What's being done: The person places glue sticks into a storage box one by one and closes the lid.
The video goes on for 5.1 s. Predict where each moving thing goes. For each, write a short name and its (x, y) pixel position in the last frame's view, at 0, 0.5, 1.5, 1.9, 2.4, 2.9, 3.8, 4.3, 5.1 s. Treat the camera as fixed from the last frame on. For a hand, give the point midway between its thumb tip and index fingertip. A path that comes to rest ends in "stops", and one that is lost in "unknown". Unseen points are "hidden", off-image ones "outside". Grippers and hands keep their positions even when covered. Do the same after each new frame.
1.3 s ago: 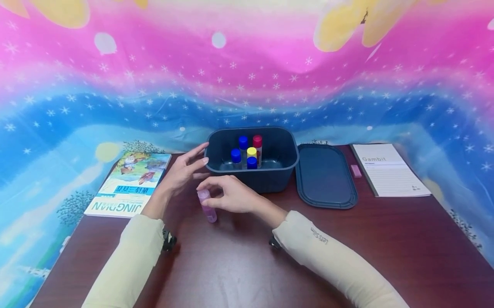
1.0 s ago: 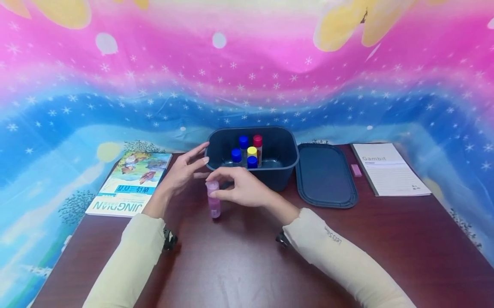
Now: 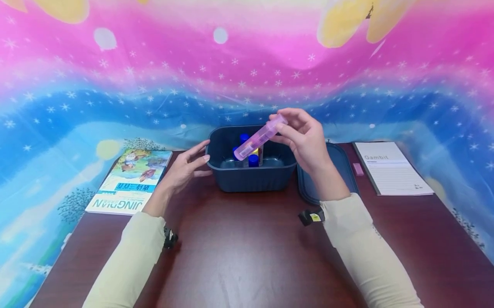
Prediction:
pink glue stick: (259, 139) (274, 134) (265, 157) stops
dark blue storage box lid: (328, 174) (328, 174) (328, 174) (328, 174) (328, 174) (328, 174) (328, 173) (329, 171) (339, 146)
right hand: (280, 118) (285, 113) (264, 152) (264, 152) (291, 130) (330, 148) (355, 174) (359, 171) (373, 149)

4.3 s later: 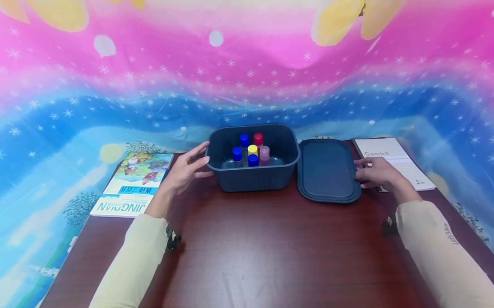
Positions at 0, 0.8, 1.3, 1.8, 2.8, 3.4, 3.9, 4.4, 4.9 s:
dark blue storage box lid: (328, 169) (337, 144) (352, 99) (314, 98) (322, 96) (308, 109) (294, 107) (265, 117) (256, 119)
left hand: (210, 148) (205, 135) (244, 135) (273, 133) (273, 124) (262, 126) (243, 120) (219, 131) (214, 135)
right hand: (359, 169) (372, 146) (383, 119) (339, 121) (398, 64) (371, 85) (345, 97) (315, 122) (305, 125)

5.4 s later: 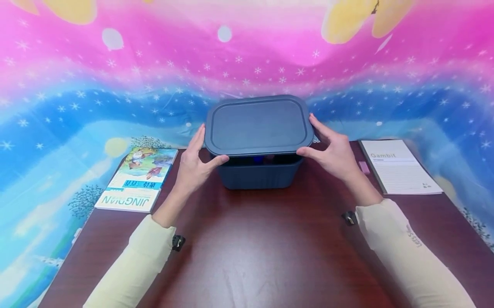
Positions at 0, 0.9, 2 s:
dark blue storage box lid: (259, 126) (258, 140) (256, 144)
left hand: (219, 139) (220, 149) (223, 152)
right hand: (307, 132) (301, 145) (299, 149)

